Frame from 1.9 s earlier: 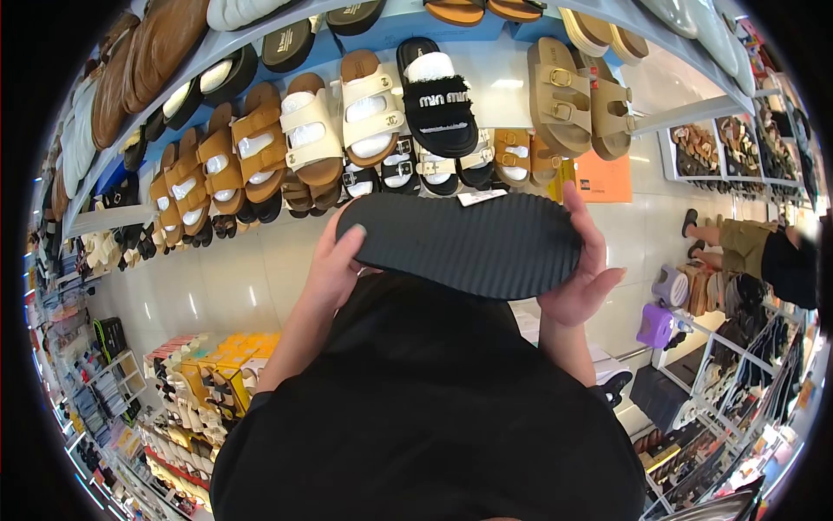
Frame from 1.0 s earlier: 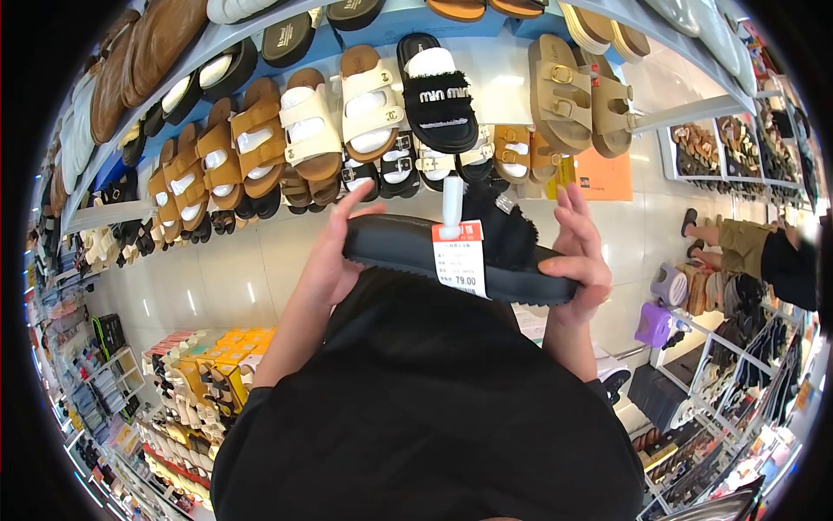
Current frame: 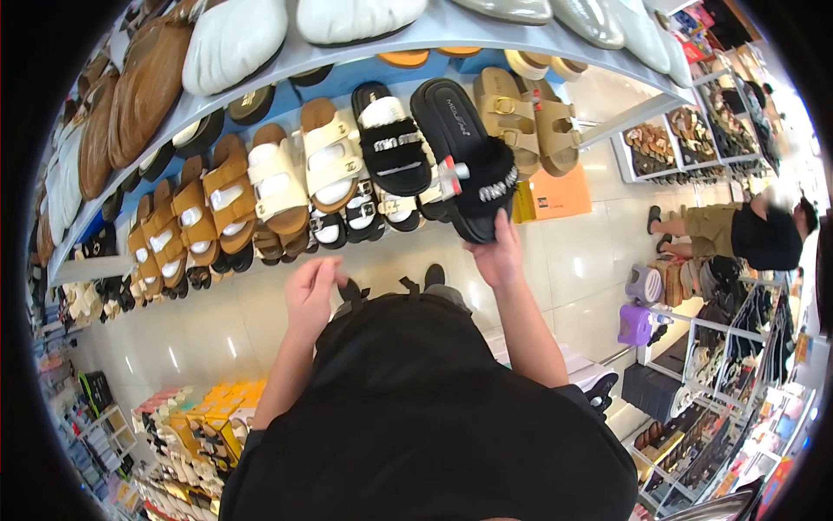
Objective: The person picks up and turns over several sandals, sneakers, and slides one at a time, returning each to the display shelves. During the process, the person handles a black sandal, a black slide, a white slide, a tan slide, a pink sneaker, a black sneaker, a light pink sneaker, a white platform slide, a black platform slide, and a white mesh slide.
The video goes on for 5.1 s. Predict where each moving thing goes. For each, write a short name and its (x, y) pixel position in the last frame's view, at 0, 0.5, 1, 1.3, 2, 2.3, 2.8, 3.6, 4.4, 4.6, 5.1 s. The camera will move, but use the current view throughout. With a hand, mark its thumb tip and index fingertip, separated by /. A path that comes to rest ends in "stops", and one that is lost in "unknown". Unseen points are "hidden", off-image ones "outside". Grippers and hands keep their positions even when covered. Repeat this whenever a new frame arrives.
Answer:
black furry slide with white lettering: (463, 159) (449, 135) stops
white platform slide with brown footbed: (568, 66) (568, 66) (568, 66) (571, 88) (578, 167) (456, 291) (356, 339) (338, 388) (404, 347) (447, 340) (534, 334)
left hand: (331, 264)/(335, 258) (350, 283)/(349, 290) (373, 302)/(370, 300) (383, 324)/(377, 319) (420, 295)/(417, 276) (372, 257)/(387, 211) (278, 296)/(306, 295) (288, 311)/(316, 316) (355, 350)/(346, 308) (406, 362)/(395, 318) (476, 351)/(494, 354)
right hand: (507, 213)/(487, 202) (479, 169)/(466, 167) (601, 85)/(596, 88) (572, 59)/(572, 65) (607, 226)/(589, 211) (538, 296)/(504, 295) (482, 340)/(425, 342) (362, 453)/(374, 381) (495, 327)/(459, 319) (528, 310)/(499, 299) (611, 287)/(588, 274)

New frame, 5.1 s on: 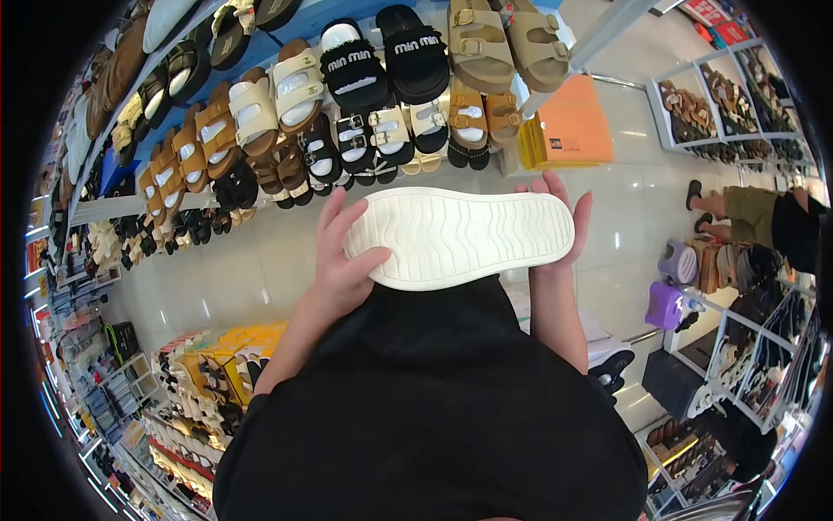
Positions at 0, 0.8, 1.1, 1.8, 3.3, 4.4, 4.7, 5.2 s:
white platform slide with brown footbed: (457, 237) (478, 203) (481, 202) outside hidden hidden outside outside
tan two-buckle platform slide: (502, 117) (502, 117) (502, 117) (502, 117) (502, 117) (466, 222) (457, 183) (403, 189)
left hand: (378, 248)/(383, 246) (414, 189)/(402, 186) (398, 185)/(397, 184) (332, 244)/(325, 242) (344, 388)/(341, 386) (424, 149)/(434, 147) (348, 139)/(378, 141) (237, 196)/(266, 187)
right hand: (590, 199)/(547, 172) (583, 198)/(539, 195) (585, 205)/(548, 201) (582, 31)/(564, 27) (506, 139)/(506, 145) (531, 240)/(517, 239) (556, 203)/(507, 206) (448, 210)/(385, 209)

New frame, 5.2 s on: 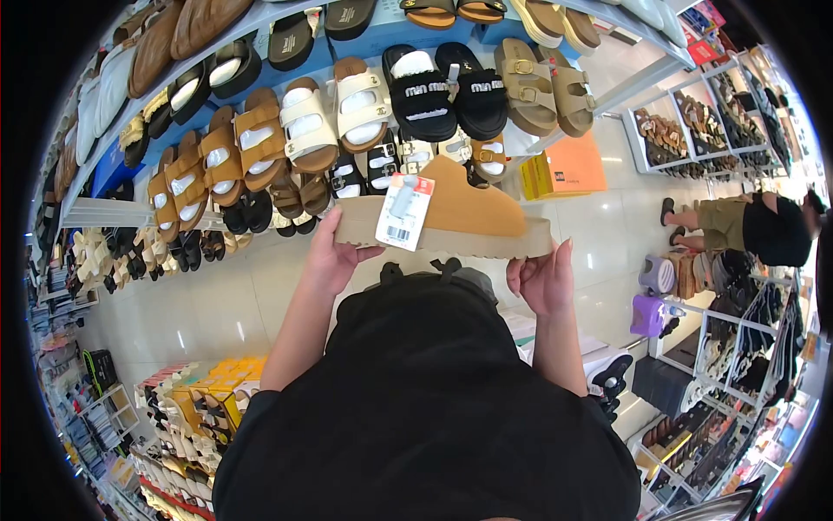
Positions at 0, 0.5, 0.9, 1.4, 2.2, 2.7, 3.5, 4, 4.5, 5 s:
tan two-buckle platform slide: (445, 218) (426, 227) (398, 262) (398, 264) (505, 254) (581, 240) (590, 229) (627, 236) (554, 216) (536, 160)
left hand: (336, 207)/(365, 202) (289, 223)/(325, 219) (317, 247)/(340, 252) (310, 268)/(301, 222) (448, 269)/(455, 267) (539, 245)/(542, 214) (606, 233)/(589, 213) (628, 259)/(644, 254) (510, 211)/(493, 202) (417, 317)/(422, 329)
right hand: (576, 236)/(520, 233) (525, 245)/(470, 229) (382, 323)/(409, 231) (445, 287)/(463, 229) (637, 243)/(606, 212) (693, 241)/(676, 210) (635, 219)/(623, 220) (633, 225)/(637, 205) (584, 238)/(579, 243) (538, 175)/(534, 178)

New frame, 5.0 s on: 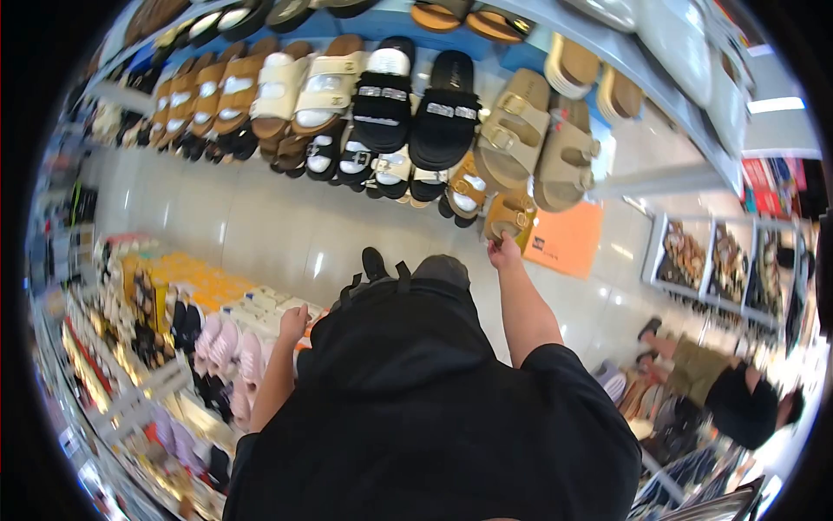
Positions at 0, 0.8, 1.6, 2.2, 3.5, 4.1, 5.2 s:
light pink sneaker with white sole: hidden outside outside outside (428, 481) (445, 487) (427, 463)
left hand: (306, 306)/(308, 319) (458, 414)/(460, 412) (512, 417)/(514, 416) (492, 429)/(499, 422) (478, 493)/(466, 489) (483, 509)/(466, 496) outside
right hand: (504, 231)/(499, 233) (490, 257)/(490, 248) (519, 305)/(519, 301) (477, 317)/(482, 313) (372, 483)/(374, 476) outside (373, 487)/(384, 486)

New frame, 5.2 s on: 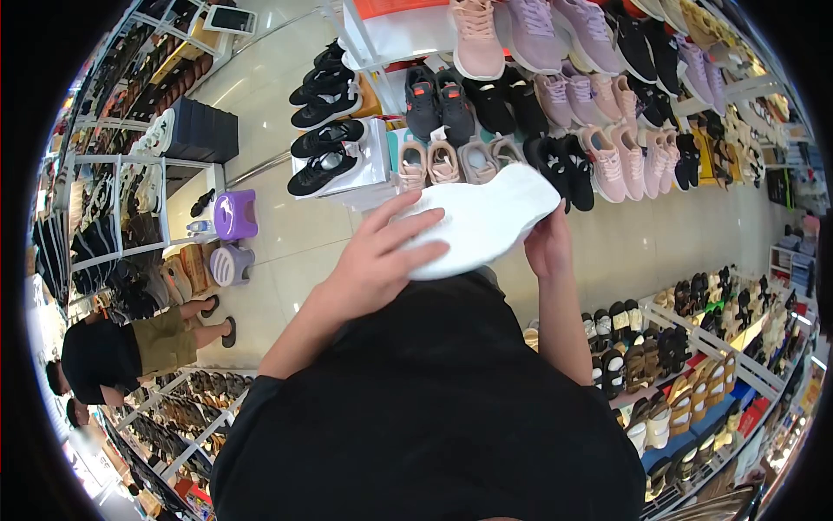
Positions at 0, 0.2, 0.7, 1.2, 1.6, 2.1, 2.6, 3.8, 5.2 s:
light pink sneaker with white sole: (475, 221) (482, 226) (457, 203) (465, 200) (494, 208) (426, 129) (408, 45) stops
left hand: (415, 258)/(439, 242) (416, 271)/(437, 270) (379, 254)/(369, 203) (396, 243)/(412, 218) (453, 238)/(460, 229) (392, 178)/(414, 173) (402, 77)/(407, 71) (331, 245)/(326, 250) (406, 373)/(404, 377)
right hand: (564, 200)/(536, 183) (583, 198)/(554, 172) (586, 250)/(558, 188) (540, 229)/(557, 185) (540, 222)/(563, 186) (527, 268)/(531, 249) (516, 302)/(520, 294) (487, 317)/(485, 321) (499, 98)/(501, 109)

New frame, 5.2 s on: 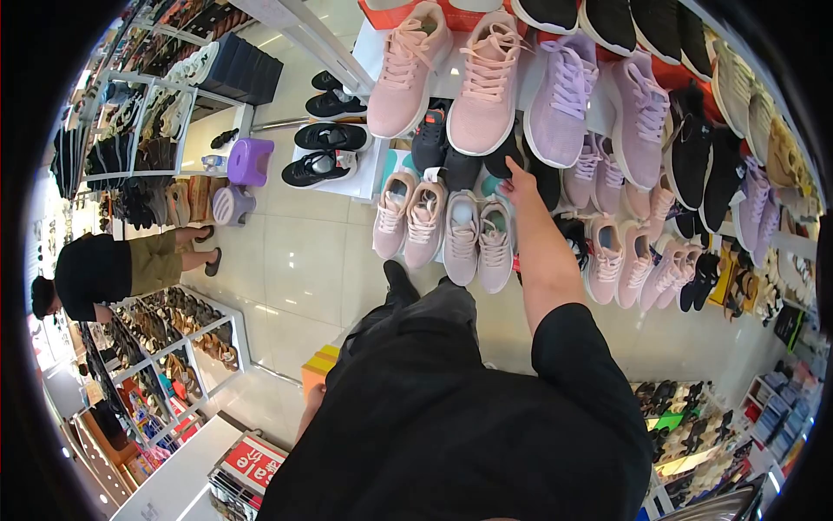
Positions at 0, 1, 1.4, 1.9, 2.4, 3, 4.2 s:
black sneaker with black sole: (504, 155) (445, 339) (360, 365) (316, 371) (305, 366) (304, 369) (412, 301)
left hand: (327, 385)/(326, 386) (385, 302)/(400, 277) (278, 364)/(301, 324) (221, 331)/(276, 314) (252, 320)/(283, 286) (273, 355)/(253, 295) (324, 320)/(334, 283)
right hand: (509, 157)/(510, 169) (545, 372)/(495, 357) (475, 384)/(436, 357) (428, 427)/(412, 389) (361, 451)/(379, 414) (396, 435)/(393, 395) (453, 359)/(440, 353)

